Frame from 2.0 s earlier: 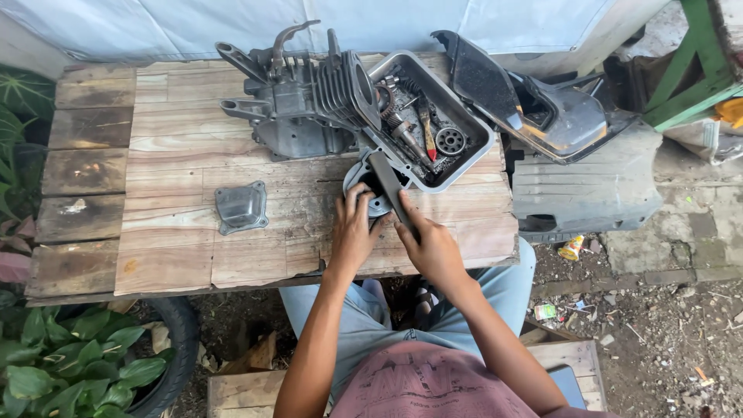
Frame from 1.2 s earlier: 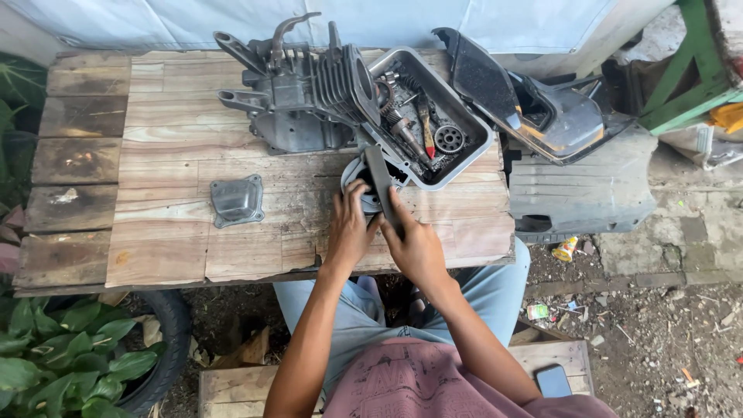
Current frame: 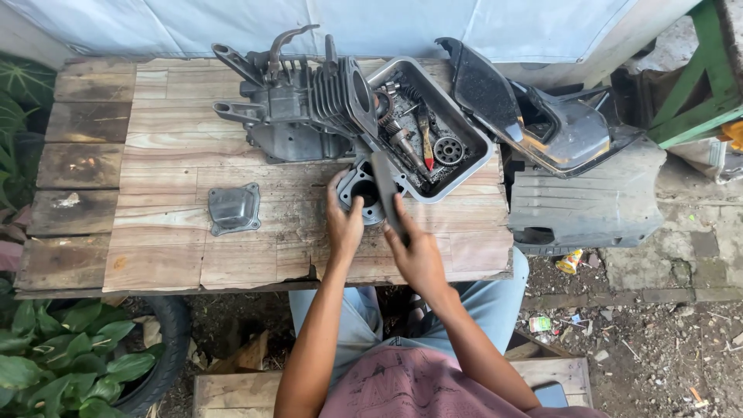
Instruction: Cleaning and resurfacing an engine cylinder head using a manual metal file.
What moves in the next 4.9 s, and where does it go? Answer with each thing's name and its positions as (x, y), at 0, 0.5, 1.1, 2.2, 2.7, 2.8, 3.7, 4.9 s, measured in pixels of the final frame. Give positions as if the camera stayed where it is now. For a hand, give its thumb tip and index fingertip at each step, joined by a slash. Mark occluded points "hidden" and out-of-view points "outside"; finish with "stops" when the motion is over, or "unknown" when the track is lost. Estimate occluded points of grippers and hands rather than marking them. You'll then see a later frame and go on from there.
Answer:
flat dark metal file: (388, 194) (392, 194) (393, 204) (404, 185) (407, 186) (411, 193) (401, 193) (390, 183)
right hand: (384, 230)/(392, 194) (388, 229)/(396, 193) (392, 242)/(399, 206) (399, 219)/(407, 186) (403, 217)/(412, 185) (403, 225)/(414, 193) (406, 227)/(416, 199) (402, 214)/(402, 184)

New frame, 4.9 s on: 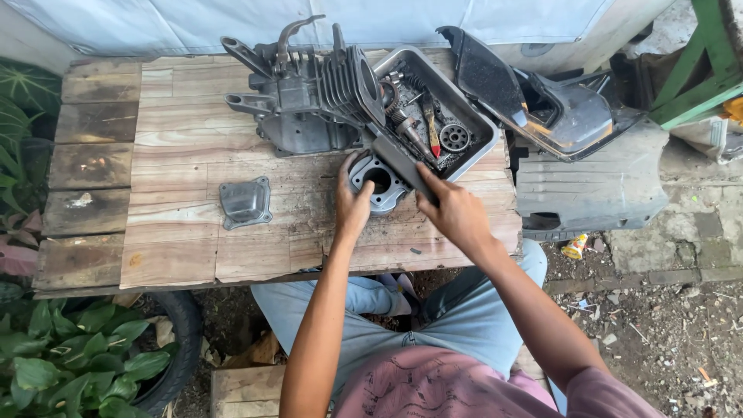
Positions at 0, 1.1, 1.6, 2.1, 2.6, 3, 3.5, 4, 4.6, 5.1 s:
flat dark metal file: (404, 168) (410, 169) (417, 180) (413, 182) (411, 178) (402, 178) (409, 176) (411, 171) (407, 174) (409, 178)
left hand: (373, 185)/(356, 155) (363, 188)/(354, 167) (364, 192)/(358, 169) (361, 191)/(357, 168) (361, 193)/(357, 169) (370, 190)/(363, 166) (366, 193)/(361, 170) (364, 190)/(358, 169) (366, 183)/(347, 163) (388, 208)/(378, 189)
right hand: (418, 198)/(416, 169) (421, 202)/(423, 172) (424, 211)/(426, 178) (422, 213)/(421, 180) (418, 210)/(418, 177) (408, 210)/(409, 175) (411, 206)/(413, 174) stops

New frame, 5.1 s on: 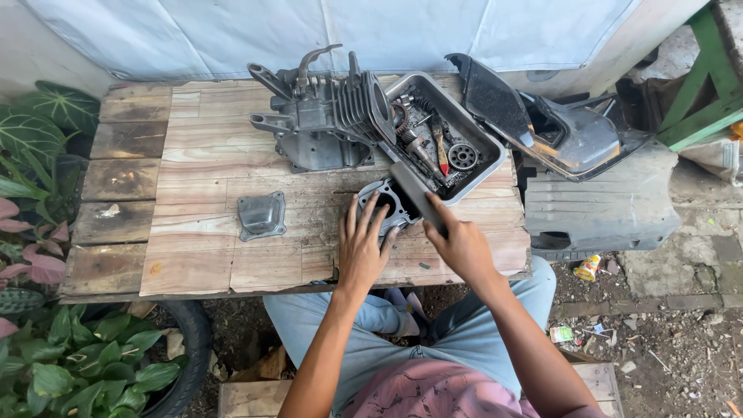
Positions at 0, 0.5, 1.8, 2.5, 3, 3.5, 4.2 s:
flat dark metal file: (418, 197) (420, 195) (421, 197) (418, 191) (406, 194) (399, 195) (418, 189)
left hand: (397, 227)/(388, 208) (401, 242)/(389, 209) (390, 229)/(378, 217) (382, 226)/(376, 210) (388, 262)/(402, 241) outside outside
right hand: (425, 226)/(427, 195) (425, 223)/(427, 192) (425, 225)/(427, 196) (420, 217)/(422, 189) (414, 222)/(415, 193) (411, 221)/(414, 187) (426, 219)/(426, 188)

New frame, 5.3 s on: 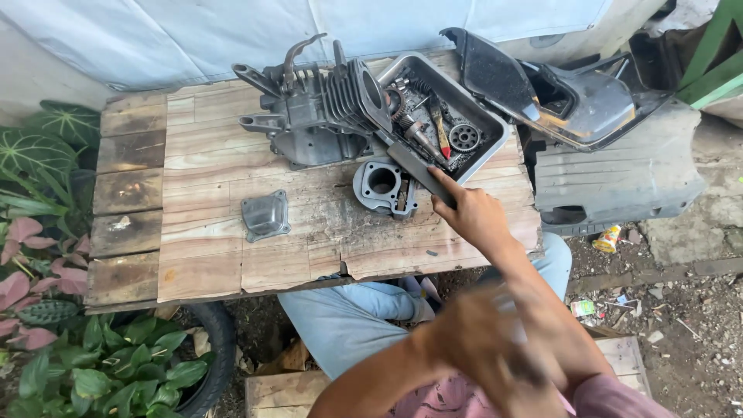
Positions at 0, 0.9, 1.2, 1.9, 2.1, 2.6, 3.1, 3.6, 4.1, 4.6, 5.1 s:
flat dark metal file: (421, 173) (392, 168) (385, 171) (390, 166) (410, 187) (403, 176) (412, 203) (395, 161) (412, 186) (418, 191) (415, 186)
left hand: (550, 401)/(548, 375) (415, 208)/(352, 191) (407, 208)/(354, 180) (396, 198)/(364, 163) (394, 203)/(368, 162) (393, 179)/(366, 157) (387, 178)/(375, 147) (377, 178)/(364, 153) (373, 179)/(364, 154) (373, 175)/(355, 143) (374, 180)/(368, 148)
right hand: (436, 200)/(435, 165) (415, 189)/(401, 160) (398, 194)/(390, 167) (396, 194)/(397, 167) (413, 216)/(415, 186) (408, 206)/(413, 178) (419, 238)/(424, 206) (403, 190)/(408, 162) (417, 217)/(422, 184) (423, 221)/(429, 189) (418, 216)/(425, 184)

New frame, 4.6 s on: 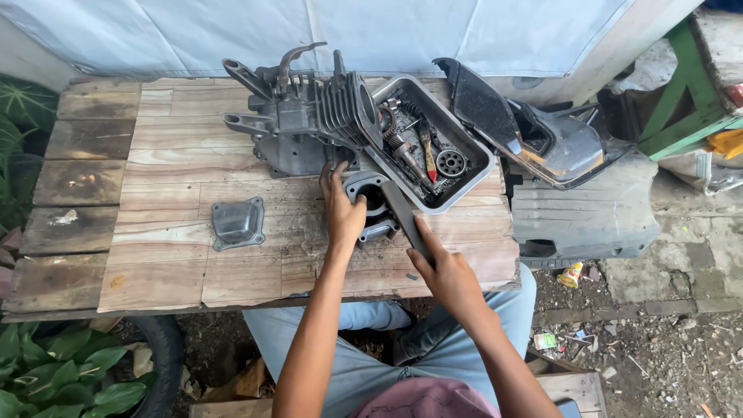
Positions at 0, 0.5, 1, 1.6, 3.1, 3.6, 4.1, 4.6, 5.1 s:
flat dark metal file: (406, 219) (404, 214) (406, 209) (417, 220) (396, 191) (399, 204) (407, 220) (391, 213) (388, 211)
left hand: (361, 198)/(345, 165) (360, 203)/(357, 170) (358, 198)/(359, 167) (358, 200)/(356, 170) (369, 195)/(356, 173) (364, 178)/(357, 176) (365, 176)/(356, 174) (347, 178)/(346, 169) (345, 182)/(349, 181)
right hand: (410, 251)/(417, 217) (406, 244)/(414, 213) (414, 243)/(416, 212) (424, 252)/(425, 222) (399, 222)/(404, 191) (403, 234)/(409, 206) (408, 254)/(415, 221) (397, 248)/(401, 212) (393, 242)/(395, 207)

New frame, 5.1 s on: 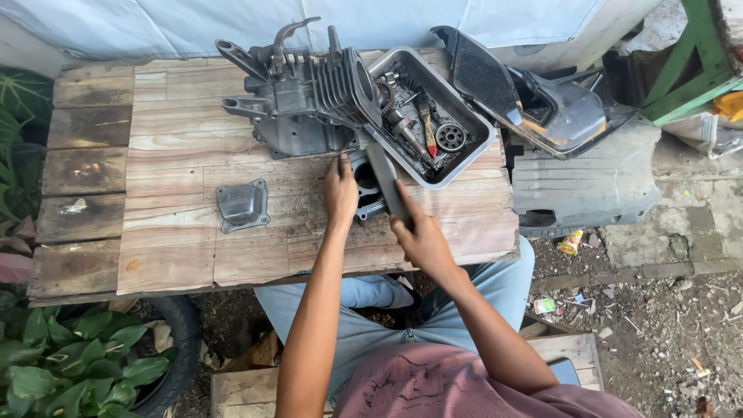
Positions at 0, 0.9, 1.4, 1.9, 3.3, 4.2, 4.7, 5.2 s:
flat dark metal file: (389, 186) (369, 168) (384, 207) (384, 207) (368, 174) (392, 224) (384, 203) (376, 191)
right hand: (394, 217)/(395, 181) (377, 201)/(377, 171) (390, 241)/(390, 203) (391, 243)/(390, 207) (378, 208)/(376, 174) (399, 258)/(399, 222) (388, 236)/(388, 201) (397, 256)/(397, 220)

